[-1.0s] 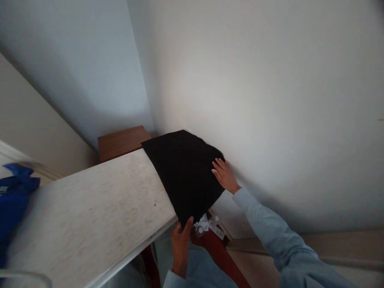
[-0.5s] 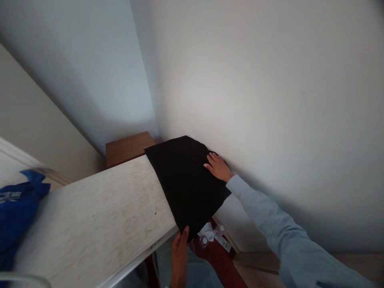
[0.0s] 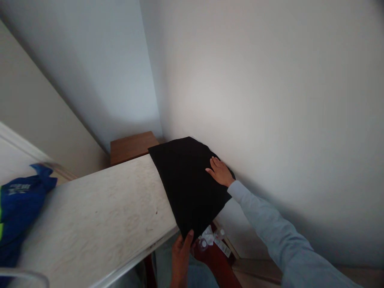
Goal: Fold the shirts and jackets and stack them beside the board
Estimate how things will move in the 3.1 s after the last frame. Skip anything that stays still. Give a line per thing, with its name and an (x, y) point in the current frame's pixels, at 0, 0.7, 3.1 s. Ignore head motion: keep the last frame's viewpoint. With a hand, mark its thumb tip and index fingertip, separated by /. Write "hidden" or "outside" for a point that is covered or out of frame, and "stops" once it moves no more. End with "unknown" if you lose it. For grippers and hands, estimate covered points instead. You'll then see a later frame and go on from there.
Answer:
right hand: (206, 168)/(209, 160) (193, 151)/(196, 148) unknown

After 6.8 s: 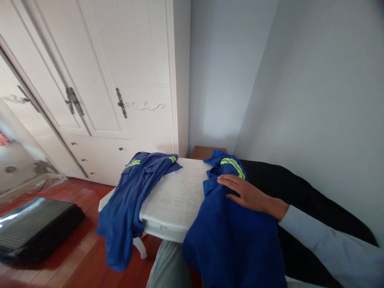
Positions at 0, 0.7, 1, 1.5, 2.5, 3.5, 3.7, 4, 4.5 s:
bright blue work shirt with reflective stripe and white logo: (234, 228) (228, 226) (224, 225) (215, 239) (203, 242) (174, 209) (167, 203) (162, 221) (191, 253)
right hand: (226, 195)/(215, 183) (239, 175)/(241, 177) (232, 179)/(233, 177) (235, 217)/(221, 205) (227, 199)/(224, 189) (189, 274)/(179, 229) (193, 259)/(185, 208) (200, 201)/(199, 201) (249, 198)/(251, 187)

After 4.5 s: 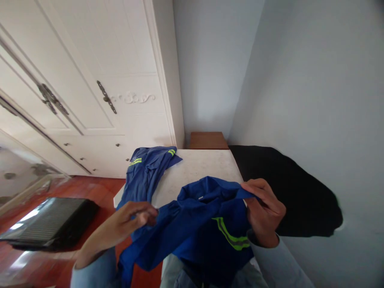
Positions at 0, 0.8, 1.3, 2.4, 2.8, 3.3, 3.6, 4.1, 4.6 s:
bright blue work shirt with reflective stripe and white logo: (198, 228) (198, 236) (198, 229) (205, 231) (205, 230) (206, 226) (204, 226) (204, 232) (202, 233)
left hand: (149, 215)/(150, 213) (185, 199)/(181, 186) (189, 189)/(185, 176) (186, 192)/(178, 182) (184, 190)/(180, 180) (183, 194)/(184, 188) (182, 191)/(182, 194) (191, 188)/(195, 183) (183, 179)/(183, 178)
right hand: (242, 191)/(244, 186) (239, 204)/(235, 197) (218, 216)/(215, 185) (231, 186)/(229, 183) (218, 188)/(216, 173) (214, 176)/(209, 179) (209, 183)/(206, 170) (209, 180)/(208, 186) (212, 190)/(213, 182)

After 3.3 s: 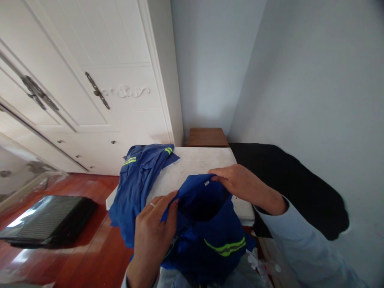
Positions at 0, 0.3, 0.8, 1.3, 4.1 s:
bright blue work shirt with reflective stripe and white logo: (202, 238) (200, 237) (200, 243) (199, 243) (199, 194)
left hand: (177, 201)/(179, 193) (176, 198)/(176, 200) (187, 193)/(192, 187) (178, 182)/(179, 181) (13, 5)/(48, 41)
right hand: (212, 179)/(206, 182) (207, 186)/(203, 172) (207, 183)/(206, 190) (210, 194)/(212, 185) outside

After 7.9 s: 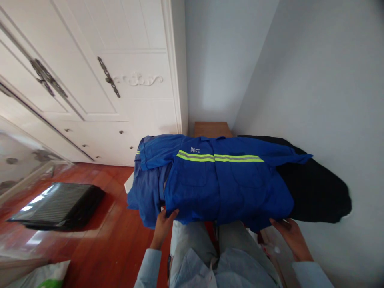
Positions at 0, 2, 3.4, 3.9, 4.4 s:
bright blue work shirt with reflective stripe and white logo: (219, 182) (224, 196) (214, 194) stops
left hand: (178, 209)/(178, 209) (151, 184)/(147, 182) (187, 147)/(187, 142) (193, 150)/(186, 146) (206, 152)/(198, 144)

